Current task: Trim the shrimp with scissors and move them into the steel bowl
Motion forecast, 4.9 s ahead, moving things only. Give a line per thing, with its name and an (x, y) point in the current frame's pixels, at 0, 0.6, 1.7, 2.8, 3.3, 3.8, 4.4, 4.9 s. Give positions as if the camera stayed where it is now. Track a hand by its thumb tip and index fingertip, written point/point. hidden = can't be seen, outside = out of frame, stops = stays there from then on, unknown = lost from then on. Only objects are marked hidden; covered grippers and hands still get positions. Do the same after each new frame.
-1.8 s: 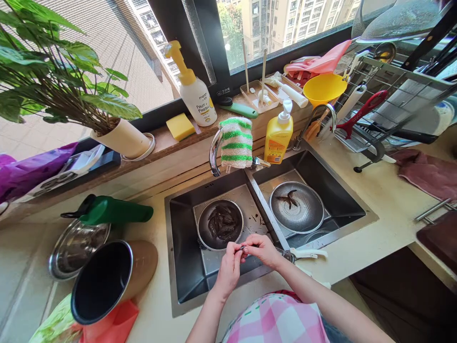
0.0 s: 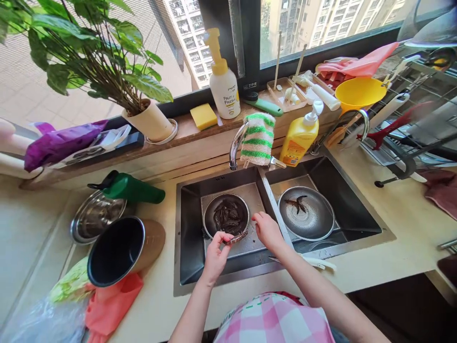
dark raw shrimp: (236, 238) (242, 242) (243, 241) (245, 238) (242, 236) (243, 239) (243, 240) (257, 220)
left hand: (231, 243)/(229, 243) (234, 246)/(240, 244) (241, 244)/(246, 238) (244, 242)/(248, 233) (243, 240)/(246, 232) (248, 243)/(249, 234) (248, 234)/(250, 228) (252, 221)/(254, 215)
right hand: (260, 225)/(253, 223) (243, 241)/(244, 241) (248, 242)/(246, 247) (251, 240)/(249, 244) (247, 241)/(245, 239) (252, 237)/(248, 240) (259, 232)/(256, 235) (264, 235)/(259, 234)

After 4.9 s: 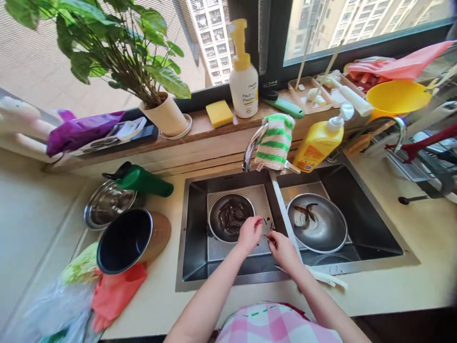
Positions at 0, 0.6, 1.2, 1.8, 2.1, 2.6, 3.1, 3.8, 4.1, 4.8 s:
white-handled kitchen scissors: (311, 272) (311, 272) (311, 272) (311, 272) (311, 272) (311, 272) (311, 272) (304, 276) (294, 258) (272, 254)
dark raw shrimp: (263, 223) (318, 230) stops
dark raw shrimp: hidden hidden hidden hidden (233, 220) (238, 201) (247, 186) (235, 232) (239, 236) (235, 241)
left hand: (259, 225)/(262, 219) (234, 224)/(237, 221) (234, 225)/(237, 225) (233, 226)/(234, 225) (235, 226)/(236, 225) (240, 203)/(240, 202) (254, 185)/(255, 186) (241, 233)/(240, 231) (238, 240)/(240, 235) (238, 245)/(241, 242)
right hand: (271, 242)/(266, 239) (262, 225)/(258, 219) (266, 206)/(263, 204) (276, 172)/(268, 161) (251, 182)/(249, 183) (244, 177)/(249, 183) (281, 172)/(285, 159) (326, 299)/(320, 265) (312, 276)/(305, 256) (284, 266)/(282, 254)

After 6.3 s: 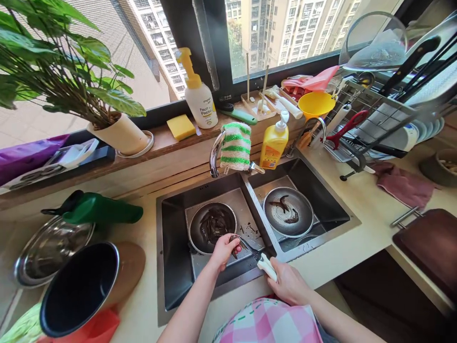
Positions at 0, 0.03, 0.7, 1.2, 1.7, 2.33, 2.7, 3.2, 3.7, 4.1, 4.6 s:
white-handled kitchen scissors: (261, 259) (261, 260) (294, 259) stops
left hand: (242, 239)/(240, 242) (243, 239)/(241, 243) (233, 245)/(233, 242) (232, 248)/(235, 245) (233, 247)/(235, 247) (234, 245)/(236, 244) stops
right hand: (272, 276)/(272, 274) (272, 276)/(273, 274) (301, 273)/(305, 252) (259, 259)/(258, 241) (234, 251)/(232, 244) (237, 246)/(233, 242) (239, 244)/(236, 242) (238, 245)/(238, 245) (238, 245)/(238, 244) (237, 244)/(238, 249) (236, 242)/(237, 247)

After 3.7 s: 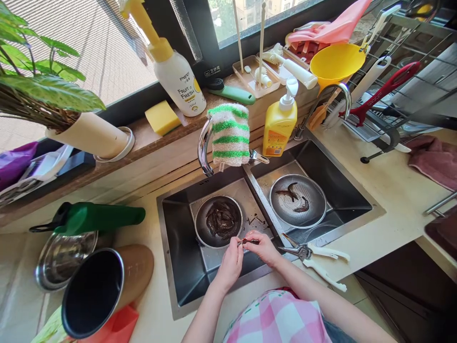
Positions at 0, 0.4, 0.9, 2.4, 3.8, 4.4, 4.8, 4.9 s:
dark raw shrimp: (246, 242) (245, 242) (242, 240) (232, 251) (235, 250) stops
left hand: (242, 245)/(244, 247) (241, 244)/(242, 247) (240, 242)/(241, 246) (227, 255)/(230, 251) (235, 253)/(239, 252) (234, 252)/(236, 249) stops
right hand: (244, 246)/(243, 243) (242, 244)/(244, 248) (241, 242)/(242, 247) (249, 228)/(246, 230) (244, 248)/(241, 251) (245, 247)/(241, 250) stops

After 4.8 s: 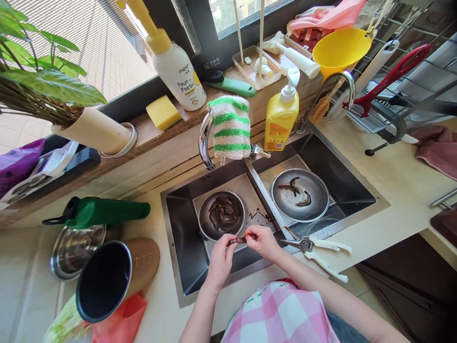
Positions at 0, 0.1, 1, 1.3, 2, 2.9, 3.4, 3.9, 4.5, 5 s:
dark raw shrimp: (239, 240) (239, 240) (237, 239) (231, 238) (225, 238) (238, 237) (238, 237) (237, 232) (227, 228) (248, 230)
left hand: (235, 243)/(238, 240) (234, 243)/(237, 240) (231, 244)/(234, 240) (227, 243)/(230, 240) (220, 242)/(223, 239) (236, 241)/(240, 240) (235, 241)/(238, 240) (237, 236)/(240, 233) (223, 231)/(225, 228) (240, 235)/(243, 232)
right hand: (248, 238)/(244, 241) (249, 237)/(245, 240) (251, 235)/(248, 237) (253, 231)/(251, 232) (251, 235)/(247, 233) (245, 239)/(242, 240) (248, 238)/(245, 240) (262, 237)/(255, 230) (257, 234)/(255, 231) (254, 224)/(253, 221)

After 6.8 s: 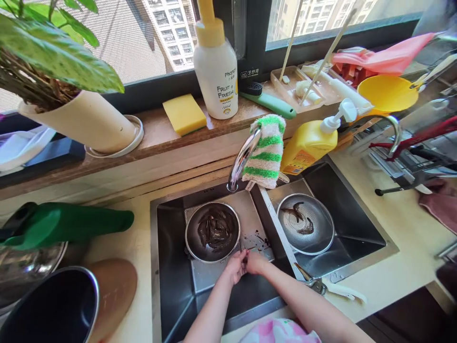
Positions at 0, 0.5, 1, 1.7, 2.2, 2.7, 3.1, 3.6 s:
white-handled kitchen scissors: (321, 287) (321, 287) (321, 287) (323, 281) (282, 276) (253, 276) stops
dark raw shrimp: (244, 259) (279, 222) (299, 218) stops
dark raw shrimp: hidden hidden hidden hidden (224, 250) (218, 260) (218, 254) (223, 256)
left hand: (245, 248)/(249, 254) (286, 226)/(288, 226) (213, 258)/(216, 253) (229, 246)/(226, 242) (228, 245)/(228, 243) (222, 254)/(223, 250) (224, 256)/(225, 249) (230, 260)/(230, 252)

